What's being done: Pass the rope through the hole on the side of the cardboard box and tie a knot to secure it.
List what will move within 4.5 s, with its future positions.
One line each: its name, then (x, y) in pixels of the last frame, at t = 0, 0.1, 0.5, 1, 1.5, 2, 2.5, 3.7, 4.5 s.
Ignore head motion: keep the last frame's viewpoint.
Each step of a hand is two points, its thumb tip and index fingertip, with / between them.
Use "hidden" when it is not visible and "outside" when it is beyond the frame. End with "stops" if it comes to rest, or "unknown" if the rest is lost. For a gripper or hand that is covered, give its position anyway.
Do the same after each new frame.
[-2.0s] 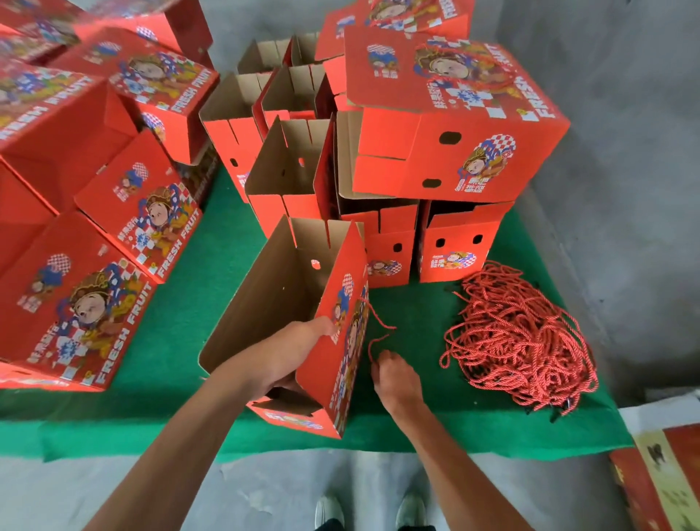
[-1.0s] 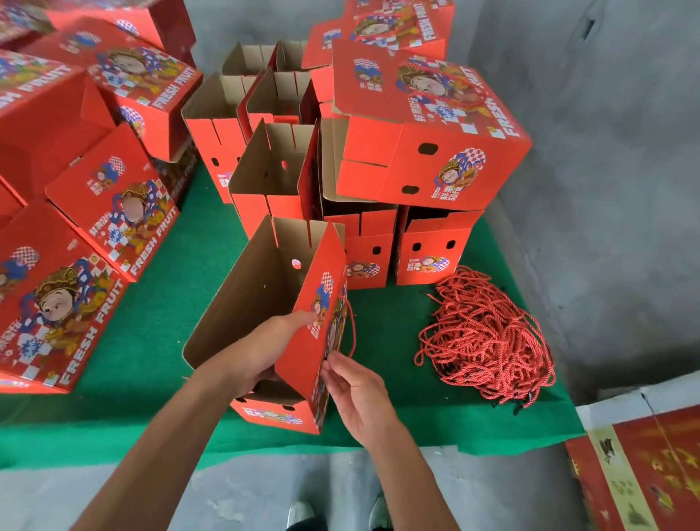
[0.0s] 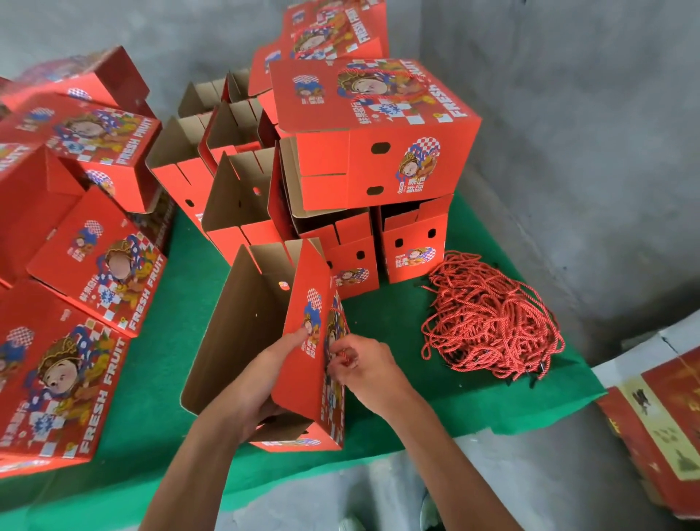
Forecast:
red cardboard fruit box: (273, 342) (274, 342) (277, 345) (267, 348) (265, 351) (243, 362) (248, 385) (246, 378) (246, 378)
short red rope: (346, 355) (342, 350) (347, 332) (334, 339) (334, 339) hidden hidden hidden hidden
short red rope: hidden hidden hidden hidden hidden (417, 309) (398, 351) (365, 340) (363, 360)
left hand: (308, 326)/(315, 343) (295, 312)/(325, 344) (331, 373)/(330, 357) (314, 350)/(318, 350) (214, 307)/(234, 301) (257, 337)/(234, 332) (286, 353)/(302, 343) (288, 338)/(293, 344) (303, 341)/(303, 357)
right hand: (330, 360)/(328, 356) (330, 360)/(331, 351) (330, 368)/(338, 355) (428, 373)/(437, 350) (425, 351)/(429, 352) (399, 307)/(393, 301) (319, 332)/(321, 335) (404, 339)/(408, 347) (375, 370)/(376, 359)

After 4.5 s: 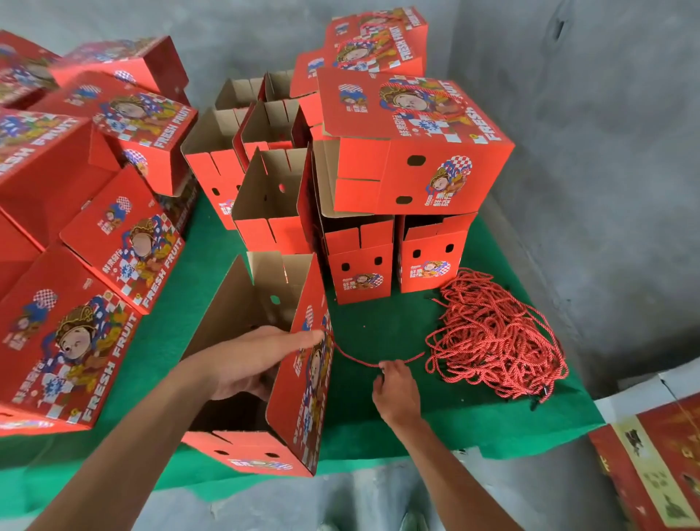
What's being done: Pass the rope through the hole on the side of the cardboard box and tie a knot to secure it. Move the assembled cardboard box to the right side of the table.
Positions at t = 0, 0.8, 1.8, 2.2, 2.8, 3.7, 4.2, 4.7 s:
red cardboard fruit box: (262, 363) (263, 358) (256, 361) (256, 361) (217, 357) (95, 227) (133, 142) (208, 208)
short red rope: (370, 363) (332, 354) (326, 370) (322, 359) (258, 320) (258, 320) (258, 320) hidden
left hand: (325, 334)/(319, 351) (294, 335)/(301, 344) (299, 349)/(305, 374) (301, 376)/(303, 371) (249, 311)/(268, 352) (112, 210)/(133, 175) (133, 175)/(164, 164) (204, 224)/(225, 223)
right hand: (380, 375)/(382, 365) (321, 375)/(320, 368) (309, 379)/(307, 388) (307, 375)/(303, 383) (259, 397)/(266, 344) (179, 310)/(133, 278) (160, 250)/(137, 227) (217, 285)/(210, 259)

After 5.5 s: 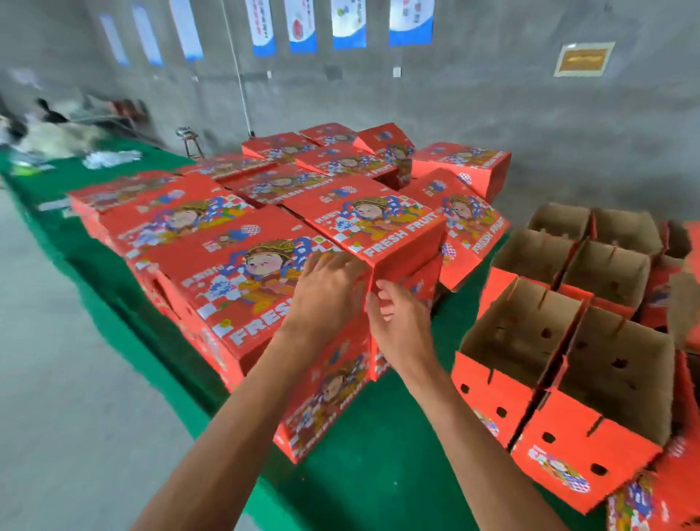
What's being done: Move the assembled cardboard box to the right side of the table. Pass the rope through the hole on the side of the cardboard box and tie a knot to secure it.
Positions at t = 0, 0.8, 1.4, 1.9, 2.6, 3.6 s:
red cardboard fruit box: (254, 293) (268, 295) (312, 364) outside outside outside
left hand: (363, 279)/(367, 263) (187, 246)/(164, 253) (272, 357)/(337, 345) outside outside outside
right hand: (370, 292)/(375, 283) (313, 292)/(335, 301) (433, 384)/(421, 378) outside outside outside

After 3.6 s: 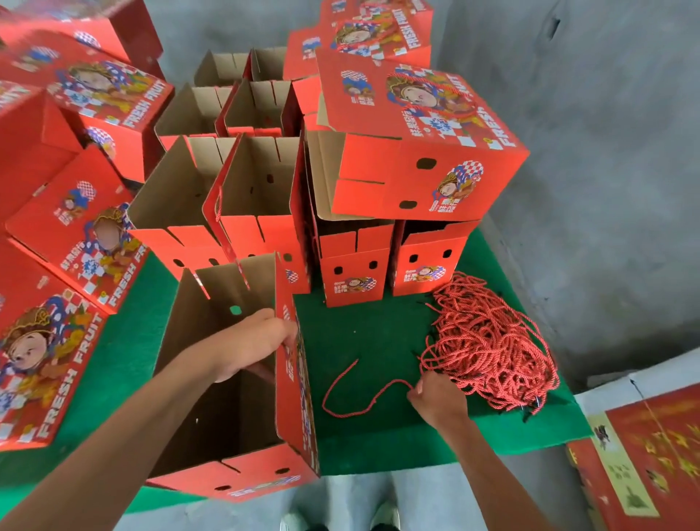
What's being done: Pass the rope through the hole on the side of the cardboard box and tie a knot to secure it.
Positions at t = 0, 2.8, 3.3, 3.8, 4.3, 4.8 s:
red cardboard fruit box: (238, 378) hidden hidden (218, 370) (229, 372) (234, 371)
short red rope: (355, 412) (312, 393) (310, 392) (312, 384) (317, 382) (324, 386)
right hand: (416, 391)/(422, 391) (303, 334)/(305, 352) (298, 328)/(302, 345) (301, 332)/(304, 340) (353, 340)/(360, 351) (350, 358)/(350, 373)

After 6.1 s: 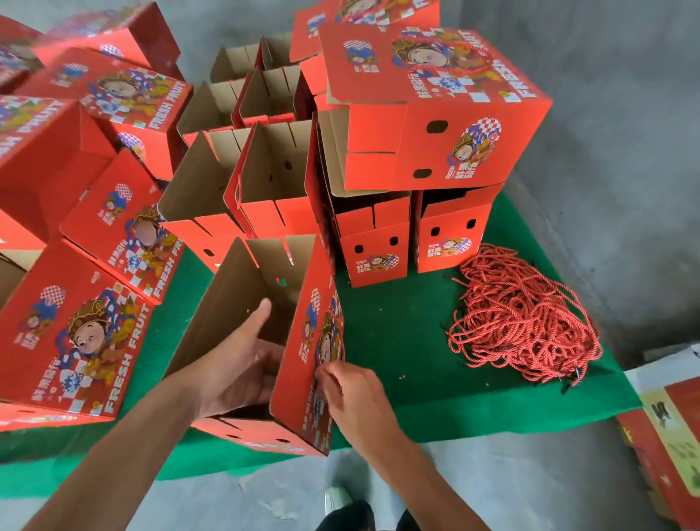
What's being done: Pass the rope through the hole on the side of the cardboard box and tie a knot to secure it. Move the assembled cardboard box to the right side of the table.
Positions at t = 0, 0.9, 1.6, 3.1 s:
red cardboard fruit box: (262, 345) (241, 344) (98, 330) (226, 318)
left hand: (279, 312)/(317, 366) (286, 297)/(313, 324) (23, 327)/(81, 298) (246, 337)/(238, 317)
right hand: (321, 370)/(321, 378) (284, 434)/(307, 355) (200, 382)/(260, 295) (433, 352)/(448, 333)

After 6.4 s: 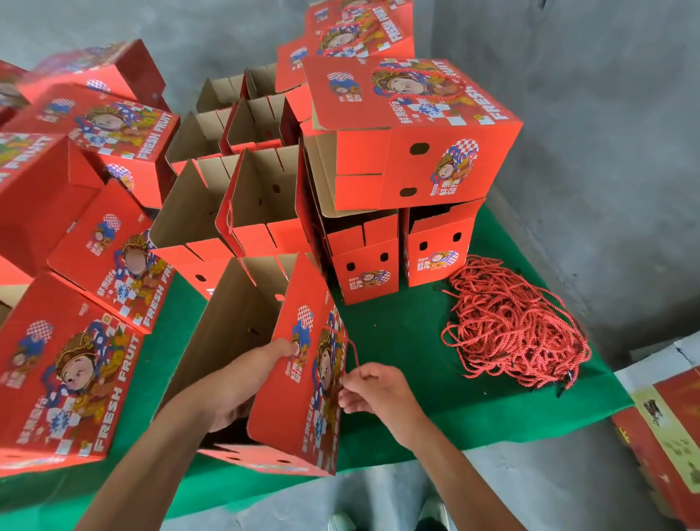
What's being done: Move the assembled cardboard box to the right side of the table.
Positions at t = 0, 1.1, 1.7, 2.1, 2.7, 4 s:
red cardboard fruit box: (262, 367) (250, 364) (224, 372) (228, 371) (362, 337) (377, 310)
short red rope: (354, 353) (323, 342) (297, 345) (295, 340) hidden hidden
left hand: (289, 350)/(296, 369) (271, 315)/(312, 367) (293, 380)/(301, 384) (275, 335)/(289, 340) (408, 299)/(407, 300) (449, 285)/(426, 282)
right hand: (344, 384)/(343, 388) (314, 375)/(309, 383) (292, 386)/(287, 376) (254, 444)/(298, 366) (364, 421)/(407, 355) (391, 382)/(414, 337)

